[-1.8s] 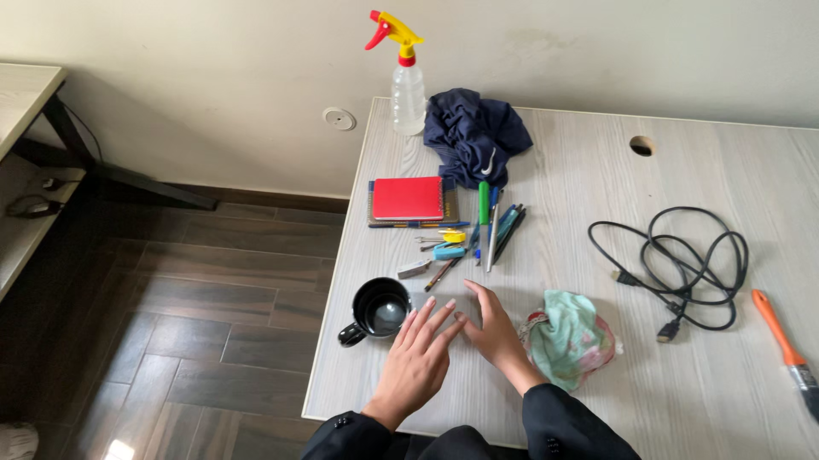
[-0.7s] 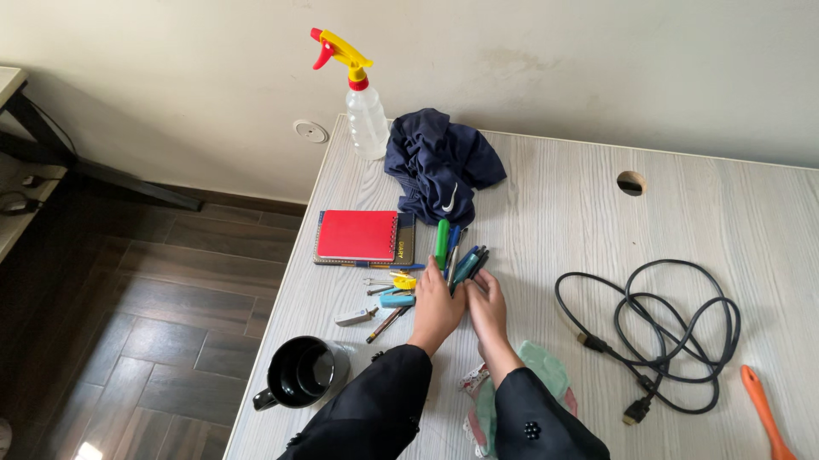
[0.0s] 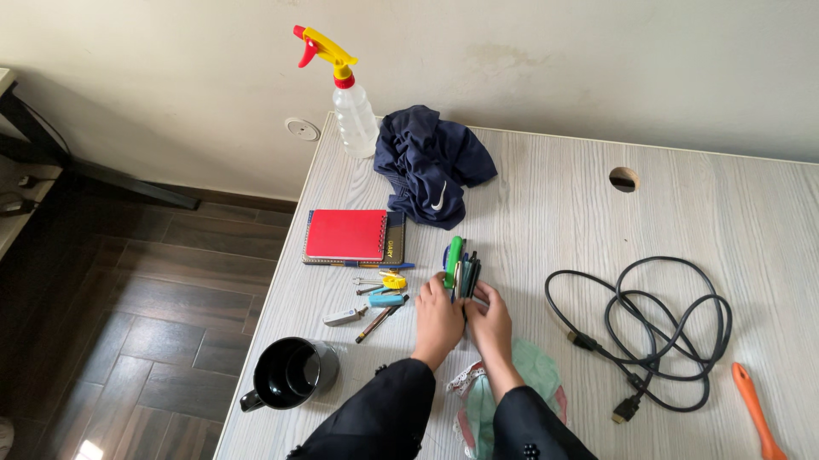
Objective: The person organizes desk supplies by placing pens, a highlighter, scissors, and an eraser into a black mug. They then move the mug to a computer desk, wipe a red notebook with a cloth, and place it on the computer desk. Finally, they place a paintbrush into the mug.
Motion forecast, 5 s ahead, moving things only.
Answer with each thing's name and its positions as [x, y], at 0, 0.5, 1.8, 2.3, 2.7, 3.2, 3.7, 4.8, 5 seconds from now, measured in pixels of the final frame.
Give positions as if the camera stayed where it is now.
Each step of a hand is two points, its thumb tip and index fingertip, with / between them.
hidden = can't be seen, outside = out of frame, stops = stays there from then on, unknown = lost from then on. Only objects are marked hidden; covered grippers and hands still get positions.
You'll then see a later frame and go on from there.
green-handled knife: [452, 268] [446, 305] [482, 368] [428, 373] [271, 358] [259, 356] [271, 357] [260, 371] [260, 371]
mint and pink cloth: [531, 378] [531, 378] [466, 390] [449, 406] [453, 409] [456, 406] [460, 406] [491, 396] [502, 393]
clear pen with blue cap: hidden hidden [420, 339] [420, 339] [420, 339] [420, 339] [420, 339] [427, 328] [426, 322]
bunch of pens: [466, 277] [465, 312] [449, 331] stops
left hand: [456, 300]/[442, 274] [462, 333]/[436, 308] [431, 380]/[438, 357] [422, 357]/[439, 355] [232, 344]/[253, 335] [219, 344]/[230, 331] [239, 336]/[247, 325] [430, 352]/[419, 330] [429, 353]/[417, 333]
right hand: [469, 299]/[479, 282] [472, 328]/[482, 308] [465, 390]/[473, 361] [432, 413]/[445, 373] [433, 412]/[443, 374] [435, 406]/[446, 371] [441, 404]/[455, 369] [484, 391]/[499, 362] [500, 388]/[513, 362]

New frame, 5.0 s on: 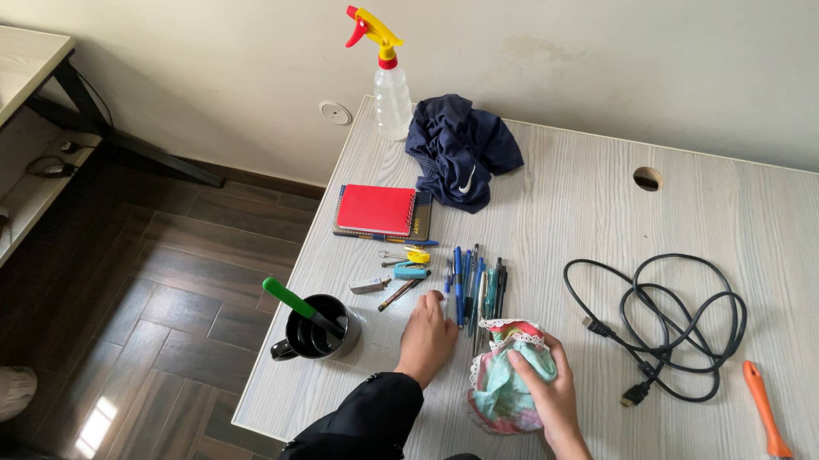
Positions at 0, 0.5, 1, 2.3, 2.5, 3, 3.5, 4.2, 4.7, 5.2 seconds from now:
mint and pink cloth: [511, 377] [491, 348] [486, 329] [422, 396] [428, 398] [435, 390] [440, 387] [467, 378] [531, 361] [548, 358]
clear pen with blue cap: [448, 289] hidden hidden [372, 340] [308, 319] [272, 308] [292, 315] stops
left hand: [448, 320]/[438, 301] [463, 368]/[455, 335] [458, 369]/[460, 348] [345, 321]/[350, 308] [268, 305]/[272, 292] [280, 311]/[275, 300] [287, 304]/[277, 297] [363, 337]/[356, 322] [418, 345]/[421, 327] [497, 323]/[458, 276]
right hand: [515, 354]/[529, 334] [507, 325]/[515, 306] [507, 309]/[479, 306] [413, 386]/[416, 339] [422, 387]/[422, 346] [429, 374]/[432, 339] [434, 371]/[440, 337] [464, 360]/[472, 332] [544, 347]/[575, 334] [563, 340]/[593, 335]

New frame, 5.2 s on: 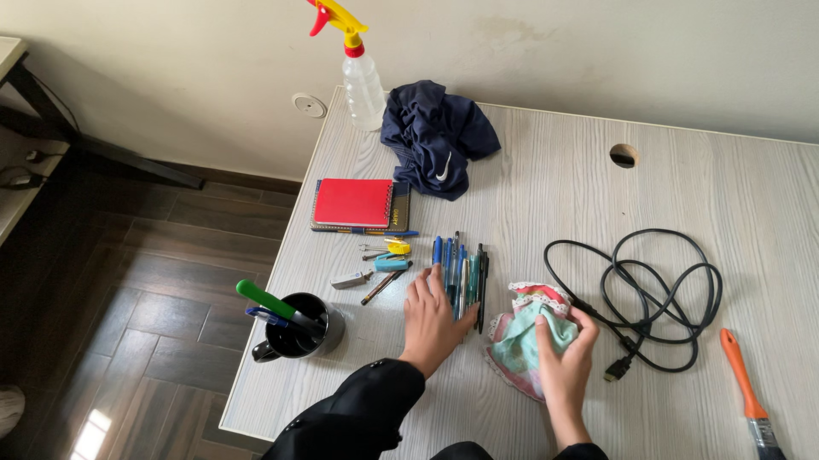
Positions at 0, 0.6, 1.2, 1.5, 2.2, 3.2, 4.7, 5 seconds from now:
mint and pink cloth: [527, 340] [509, 341] [504, 356] [530, 346] [505, 296] [456, 342] [374, 345] [374, 345]
bunch of pens: [459, 273] [458, 265] [464, 271] [459, 280] [477, 327] [398, 287] [267, 310] [293, 313]
left hand: [475, 309]/[433, 266] [475, 295]/[432, 265] [459, 292]/[445, 275] [461, 299]/[446, 285] [482, 343]/[469, 313] [429, 281]/[424, 283] [278, 298]/[275, 301] [309, 315]/[297, 301]
right hand: [540, 321]/[570, 313] [509, 333]/[561, 302] [496, 356]/[524, 311] [534, 339]/[559, 305] [505, 285]/[500, 284] [451, 337]/[455, 308] [275, 329]/[278, 288] [231, 363]/[245, 288]

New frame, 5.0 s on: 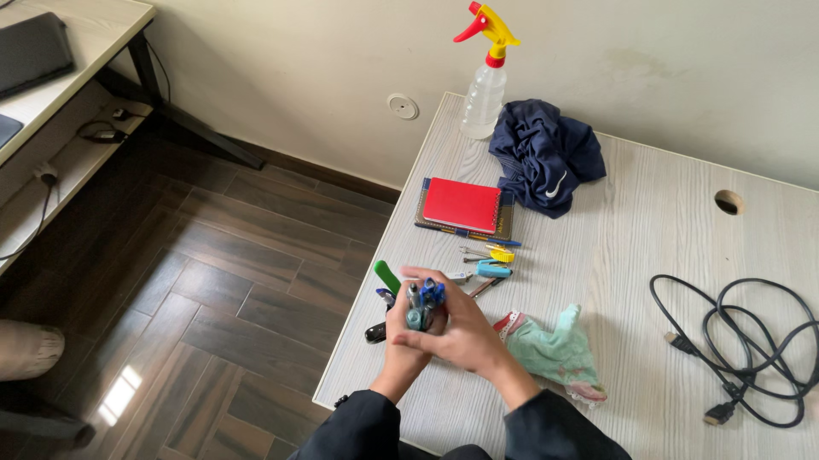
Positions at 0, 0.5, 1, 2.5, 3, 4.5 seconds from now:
blue highlighter and pencils bundle: [493, 275] [493, 275] [493, 275] [493, 275] [493, 275] [506, 263]
yellow sharpener: [502, 254] [502, 254] [502, 254] [502, 254] [502, 254] [517, 264]
left hand: [444, 309]/[433, 292] [427, 323]/[419, 280] [416, 333]/[401, 299] [416, 332]/[424, 294] [500, 330]/[490, 293] [511, 288]/[493, 243]
right hand: [398, 341]/[410, 271] [396, 307]/[406, 303] [406, 293]/[407, 294] [460, 306]/[453, 277] [502, 298]/[502, 268] [514, 284]/[520, 244]

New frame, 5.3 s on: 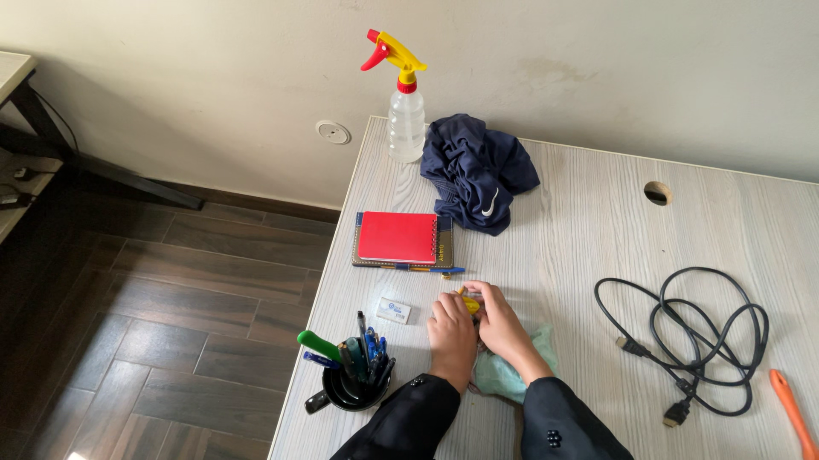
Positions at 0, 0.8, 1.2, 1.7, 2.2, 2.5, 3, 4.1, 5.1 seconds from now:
blue highlighter and pencils bundle: [458, 299] hidden hidden hidden [449, 307] [447, 306] [446, 303] [359, 351] [362, 390]
yellow sharpener: [471, 305] [470, 307] [470, 308] [470, 308] [470, 308] [470, 308] [472, 309] [413, 332] [442, 333]
small metal screw: [466, 289] [450, 278] [473, 278] [488, 283] [488, 296] [499, 297] hidden [438, 358] [420, 369]
left hand: [459, 318]/[446, 297] [458, 318]/[449, 308] [469, 326]/[450, 309] [469, 332]/[451, 312] [461, 318]/[441, 308] [461, 312]/[439, 302] [457, 298]/[443, 301] [369, 332]/[368, 330] [373, 378]/[363, 375]
right hand: [482, 312]/[469, 284] [450, 280]/[455, 276] [480, 285]/[475, 280] [492, 289]/[489, 289] [481, 304]/[497, 288] [490, 302]/[494, 291] [470, 319]/[484, 302] [427, 343]/[393, 320] [458, 346]/[431, 330]

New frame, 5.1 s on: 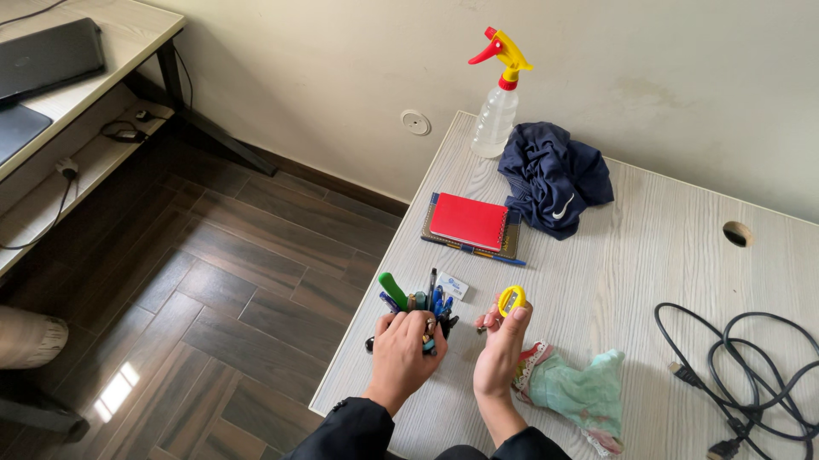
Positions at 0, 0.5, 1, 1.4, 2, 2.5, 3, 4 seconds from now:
blue highlighter and pencils bundle: [427, 335] [429, 337] [417, 312] [419, 308] [419, 308] [419, 308] hidden hidden
yellow sharpener: [511, 300] [505, 301] [507, 303] [473, 307] [426, 329] [422, 330] [422, 332] [422, 338]
left hand: [438, 328]/[430, 322] [437, 328]/[432, 318] [440, 331]/[428, 319] [430, 333]/[420, 325] [412, 349]/[404, 333] [406, 350]/[404, 336] [388, 341]/[384, 319] [441, 379]/[452, 364]
right hand: [525, 313]/[498, 298] [518, 312]/[492, 299] [519, 314]/[496, 303] [475, 318]/[472, 309] [446, 346]/[431, 313] [429, 350]/[409, 324] [395, 343]/[404, 329] [488, 349]/[470, 317]

